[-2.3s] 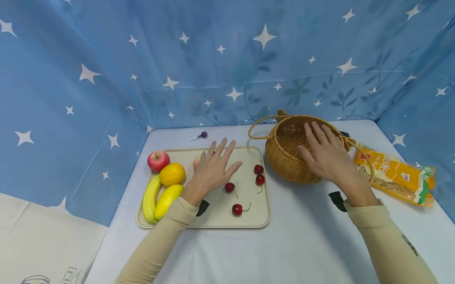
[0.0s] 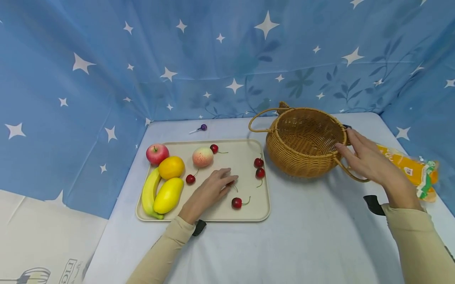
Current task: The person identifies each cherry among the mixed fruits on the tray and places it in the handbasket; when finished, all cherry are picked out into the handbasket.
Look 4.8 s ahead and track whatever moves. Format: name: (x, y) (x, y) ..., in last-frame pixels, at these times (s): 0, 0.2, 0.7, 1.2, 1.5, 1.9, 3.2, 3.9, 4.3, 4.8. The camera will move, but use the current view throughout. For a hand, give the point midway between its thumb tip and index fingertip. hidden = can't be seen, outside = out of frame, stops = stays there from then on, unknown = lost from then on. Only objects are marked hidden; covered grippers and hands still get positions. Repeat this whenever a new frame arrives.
dark red cherry: hidden hidden hidden (231, 177) (233, 176) (237, 168) (278, 134) (298, 123) (309, 118) hidden
left hand: (237, 184) (237, 185) (235, 182) (237, 179) (239, 178) (244, 170) (288, 135) (305, 125) (317, 120) (318, 124)

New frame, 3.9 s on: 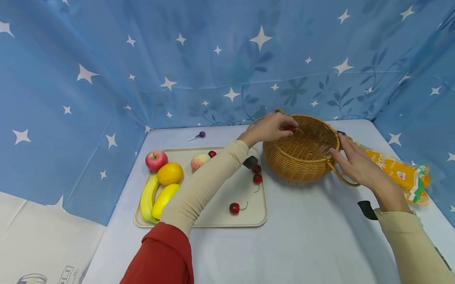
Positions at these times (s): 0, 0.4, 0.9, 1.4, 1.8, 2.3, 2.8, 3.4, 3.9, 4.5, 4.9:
dark red cherry: (292, 129) (303, 124) hidden hidden hidden hidden hidden (288, 144) stops
left hand: (300, 130) (311, 126) (312, 129) (317, 134) (317, 136) (316, 132) (325, 125) (329, 136) (305, 158) (257, 196) (246, 204)

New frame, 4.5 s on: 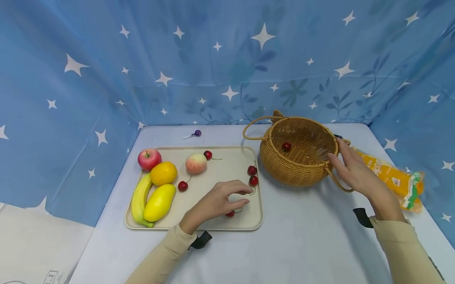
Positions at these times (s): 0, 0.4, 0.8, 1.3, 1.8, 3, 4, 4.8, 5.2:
red cherry: (230, 213) (230, 213) (229, 212) (234, 209) (238, 187) (293, 147) (314, 135) (312, 154) (311, 163)
left hand: (254, 200) (242, 208) (236, 216) (241, 212) (245, 190) (299, 150) (321, 138) (318, 141) (316, 140)

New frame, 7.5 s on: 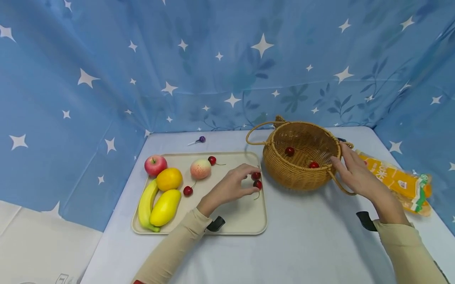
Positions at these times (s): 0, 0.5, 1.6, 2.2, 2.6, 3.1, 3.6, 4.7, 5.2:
red cherry: (257, 185) (257, 186) (257, 181) (259, 157) (275, 147) (298, 144) (308, 144) (303, 153) (303, 153)
left hand: (263, 182) (261, 187) (262, 183) (264, 157) (281, 148) (305, 144) (314, 144) (317, 144) (321, 142)

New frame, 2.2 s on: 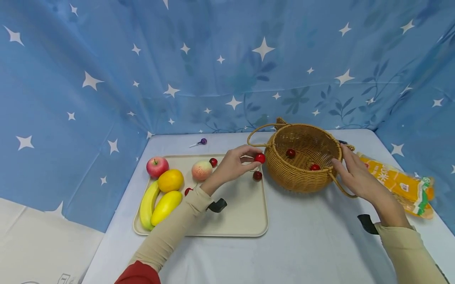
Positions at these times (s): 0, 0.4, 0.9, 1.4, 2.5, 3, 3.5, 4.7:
red cherry: (260, 159) (276, 148) (299, 146) (309, 145) (304, 155) stops
left hand: (265, 159) (281, 150) (305, 146) (315, 146) (317, 145) (322, 144) (322, 139) (246, 150)

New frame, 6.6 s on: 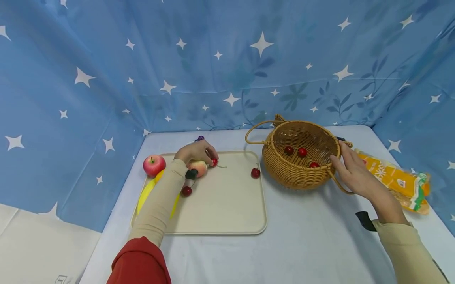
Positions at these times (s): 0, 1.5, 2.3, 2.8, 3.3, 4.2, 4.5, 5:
red cherry: (214, 163) (235, 131) (276, 126) (297, 137) (295, 162) stops
left hand: (218, 163) (240, 132) (280, 128) (303, 138) (304, 144) (288, 136) (274, 141) (261, 160)

